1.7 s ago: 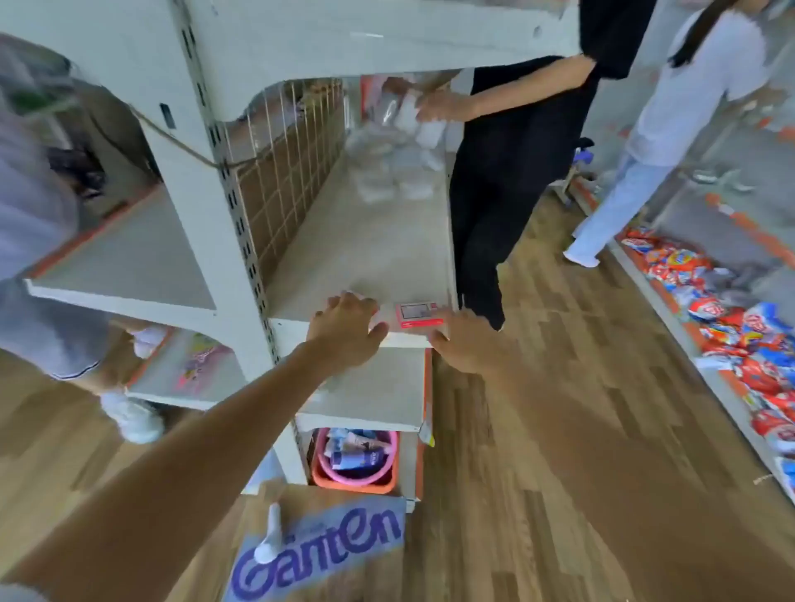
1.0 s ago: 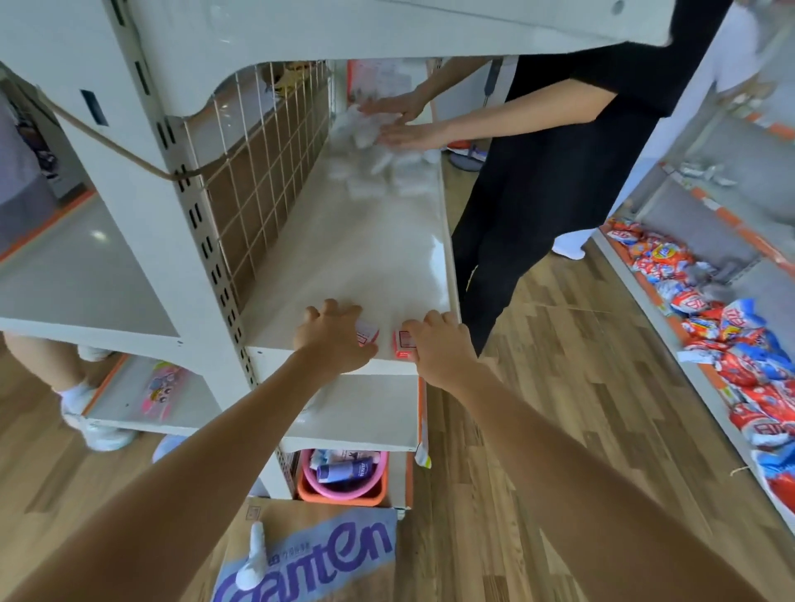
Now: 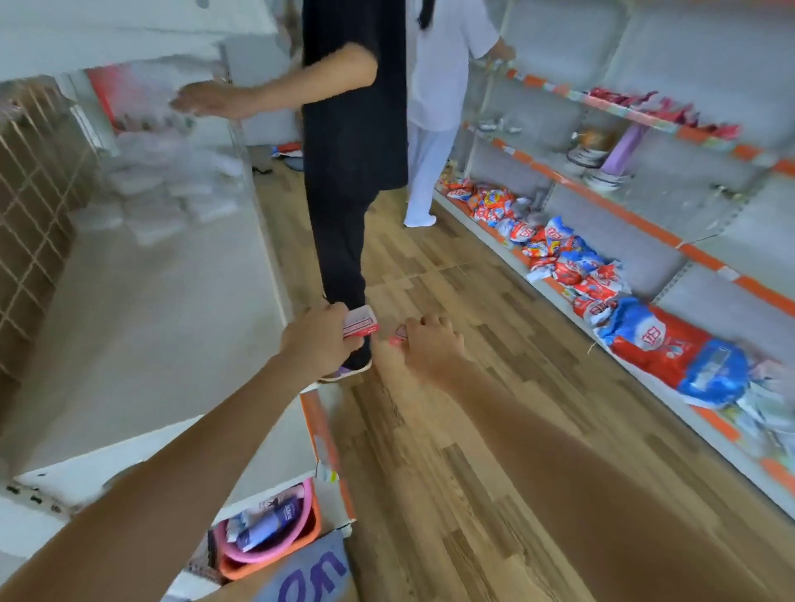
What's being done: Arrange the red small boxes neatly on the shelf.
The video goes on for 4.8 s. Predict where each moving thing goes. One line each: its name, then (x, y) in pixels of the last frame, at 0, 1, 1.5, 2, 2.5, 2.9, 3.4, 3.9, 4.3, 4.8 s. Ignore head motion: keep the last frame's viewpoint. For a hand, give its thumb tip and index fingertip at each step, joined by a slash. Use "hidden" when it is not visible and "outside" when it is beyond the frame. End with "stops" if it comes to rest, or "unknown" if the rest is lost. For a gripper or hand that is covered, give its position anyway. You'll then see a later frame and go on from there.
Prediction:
small red and white box: (359, 323) (717, 264) (719, 214) (700, 183) (688, 151) (652, 141) (602, 113) (576, 106) (573, 87) (574, 84)
small red and white box: (399, 336) hidden hidden (729, 198) (719, 160) (677, 151) (624, 119) (594, 106) (587, 85) (587, 83)
left hand: (361, 332)/(343, 315) (721, 268)/(700, 255) (720, 219)/(704, 208) (700, 186)/(689, 179) (690, 152)/(681, 145) (653, 142)/(644, 138) (603, 113)/(597, 109) (576, 106)/(572, 103) (573, 87)/(572, 84) (572, 84)/(569, 85)
right hand: (402, 338)/(408, 320) outside/(785, 302) (772, 238)/(768, 239) (739, 196)/(739, 199) (730, 159)/(726, 158) (683, 149)/(682, 150) (628, 117)/(629, 117) (597, 104)/(596, 104) (590, 84)/(589, 83) (589, 82)/(590, 80)

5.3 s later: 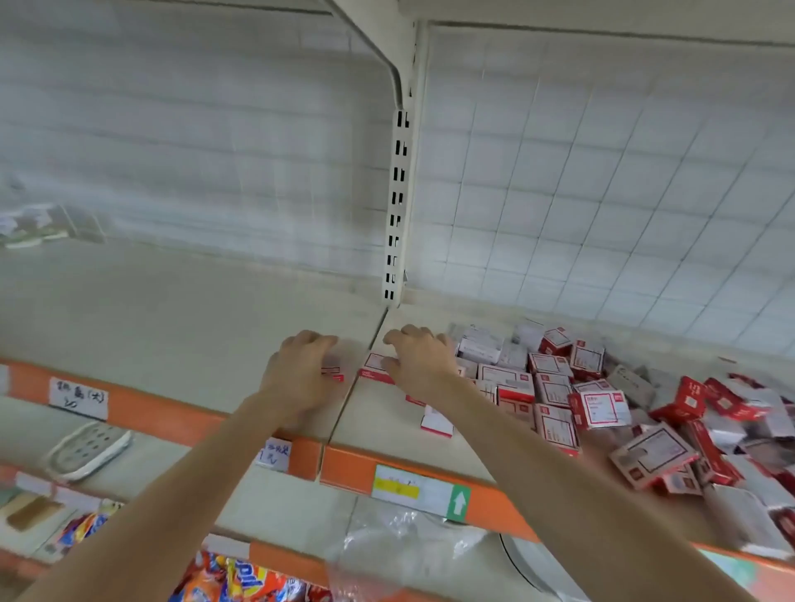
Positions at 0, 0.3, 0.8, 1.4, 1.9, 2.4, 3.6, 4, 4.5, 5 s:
small red and white box: (330, 370) (311, 369) stops
pile of small red and white boxes: (615, 410) (615, 410) (674, 437) (685, 433) (705, 425) (696, 430) (706, 448) (711, 456) (749, 465) (698, 434)
left hand: (334, 374)/(333, 336) (446, 355)/(432, 322) (523, 388)/(492, 356) (561, 405)/(527, 368) (574, 398)/(544, 355) (561, 341)/(543, 309) (587, 373)/(591, 322) (620, 379)/(628, 328) (649, 386)/(647, 336) (586, 383)/(566, 361)
right hand: (387, 354)/(387, 339) (459, 342)/(455, 326) (545, 388)/(551, 378) (593, 405)/(586, 391) (635, 417)/(633, 431) (604, 337)/(601, 321) (598, 347)/(610, 341) (637, 356)/(646, 355) (682, 368)/(688, 371) (592, 357)/(580, 330)

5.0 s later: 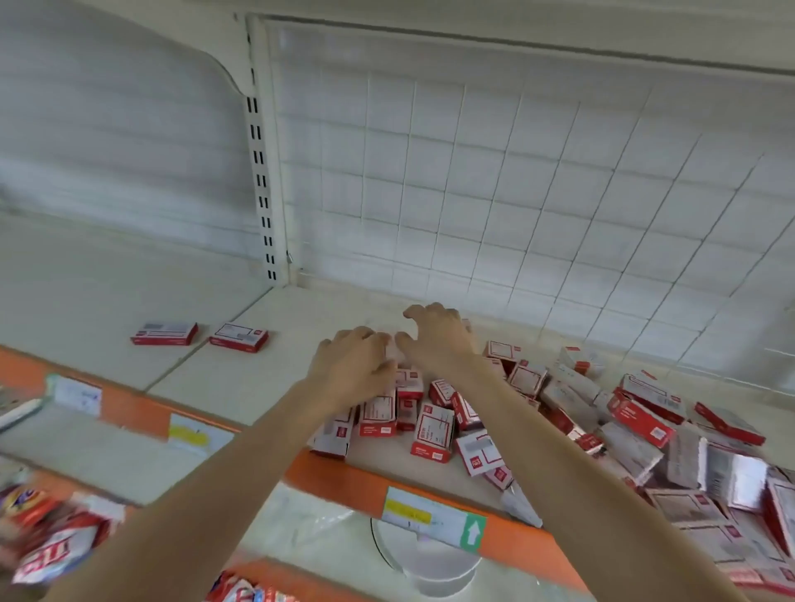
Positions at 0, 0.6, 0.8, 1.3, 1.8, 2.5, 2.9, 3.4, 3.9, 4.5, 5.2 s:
small red and white box: (164, 334) (164, 334) (164, 334) (215, 339) (249, 324) (273, 314) (275, 327) (295, 309) (285, 295) (280, 296) (278, 295)
small red and white box: (238, 336) (237, 337) (237, 337) (263, 338) (301, 322) (301, 323) (302, 324) (319, 319) (323, 306) (316, 306) (314, 304)
left hand: (392, 354)/(389, 337) (254, 329)/(258, 314) (219, 333)/(232, 311) (200, 340)/(218, 317) (246, 289)/(259, 280) (249, 305)/(257, 273) (251, 320)/(266, 308) (262, 300)/(281, 294) (292, 316)/(294, 294) stops
right hand: (399, 330)/(405, 308) (260, 332)/(266, 317) (235, 336)/(247, 315) (260, 341)/(268, 323) (301, 309)/(308, 297) (281, 316)/(272, 304) (300, 309)/(301, 300) (320, 321)/(318, 304) (324, 304)/(330, 291) (316, 306)/(322, 297) (312, 307)/(320, 298)

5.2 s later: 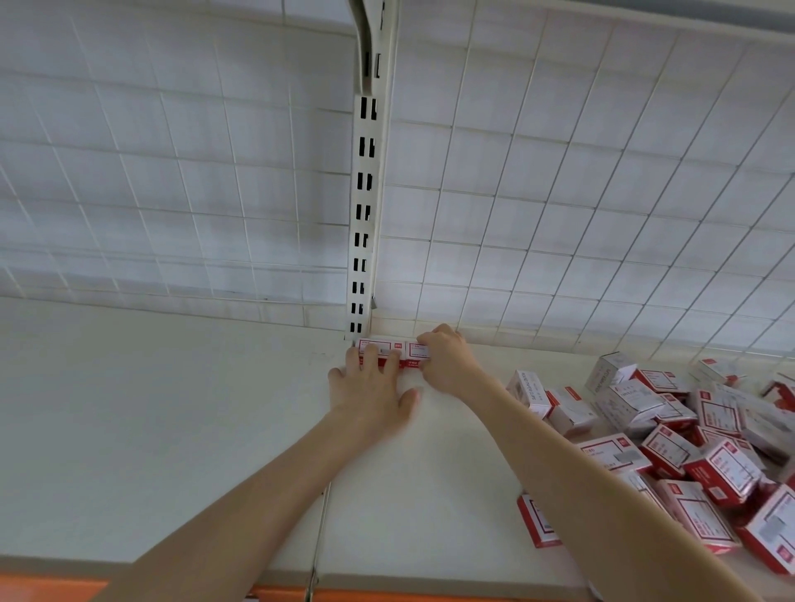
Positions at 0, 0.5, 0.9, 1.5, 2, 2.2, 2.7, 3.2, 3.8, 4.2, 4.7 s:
small red and white box: (601, 527) (601, 527) (601, 527) (601, 527) (601, 527) (609, 537) (627, 558) (628, 471) (555, 408) (562, 407) (545, 397)
left hand: (418, 381)/(394, 345) (416, 382)/(394, 342) (483, 387)/(467, 360) (565, 397)/(553, 359) (572, 435)/(572, 412) (550, 446)/(554, 410) (545, 463)/(539, 434) (630, 503)/(622, 425) (566, 445)/(520, 355) (553, 421)/(546, 361) (551, 412)/(533, 365)
right hand: (426, 360)/(422, 345) (427, 361)/(418, 329) (506, 349)/(497, 330) (596, 396)/(572, 375) (613, 475)/(573, 434) (592, 528)/(550, 460) (605, 543)/(559, 479) (604, 450)/(585, 422) (559, 417)/(542, 394) (577, 380)/(566, 385) (639, 424)/(602, 409)

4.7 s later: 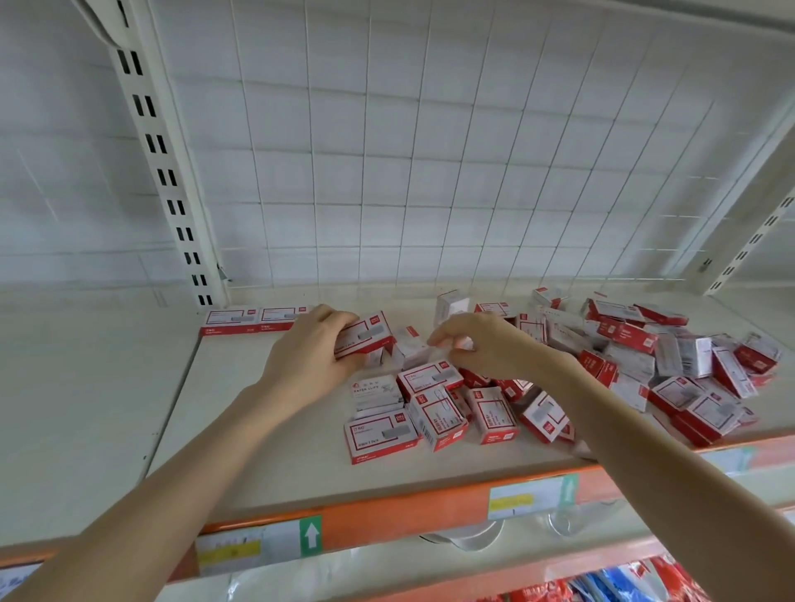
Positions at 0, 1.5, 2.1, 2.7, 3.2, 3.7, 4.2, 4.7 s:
small red and white box: (363, 335) (365, 347) (312, 347) (223, 302) (234, 306) (229, 337) (215, 336) (214, 335)
small red and white box: (430, 376) (425, 382) (369, 341) (299, 315) (291, 322) (284, 334) (283, 341) (277, 334)
left hand: (372, 348)/(362, 309) (368, 357)/(364, 314) (314, 355)/(311, 316) (221, 316)/(219, 289) (234, 319)/(234, 287) (229, 341)/(239, 314) (240, 372)/(244, 330) (243, 368)/(239, 332)
right hand: (449, 346)/(424, 339) (423, 387)/(398, 357) (362, 349)/(343, 321) (296, 319)/(287, 308) (293, 326)/(285, 318) (283, 338)/(275, 319) (295, 341)/(287, 326) (290, 333)/(291, 326)

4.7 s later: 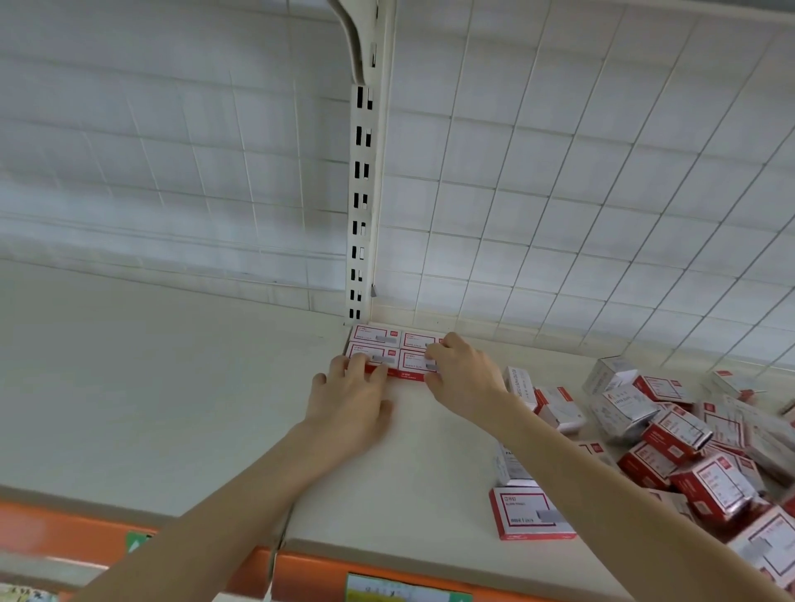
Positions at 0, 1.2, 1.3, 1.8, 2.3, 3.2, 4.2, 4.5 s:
left hand: (387, 394)/(385, 355) (397, 397)/(386, 355) (396, 397)/(385, 356) (395, 396)/(386, 358) (396, 396)/(386, 357) (543, 462)/(537, 434) (550, 528)/(525, 462) (550, 528)/(532, 463)
right hand: (432, 365)/(431, 358) (438, 369)/(429, 360) (438, 370)/(428, 360) (436, 369)/(431, 358) (436, 367)/(431, 353) (606, 461)/(589, 444) (582, 534)/(569, 475) (584, 539)/(568, 481)

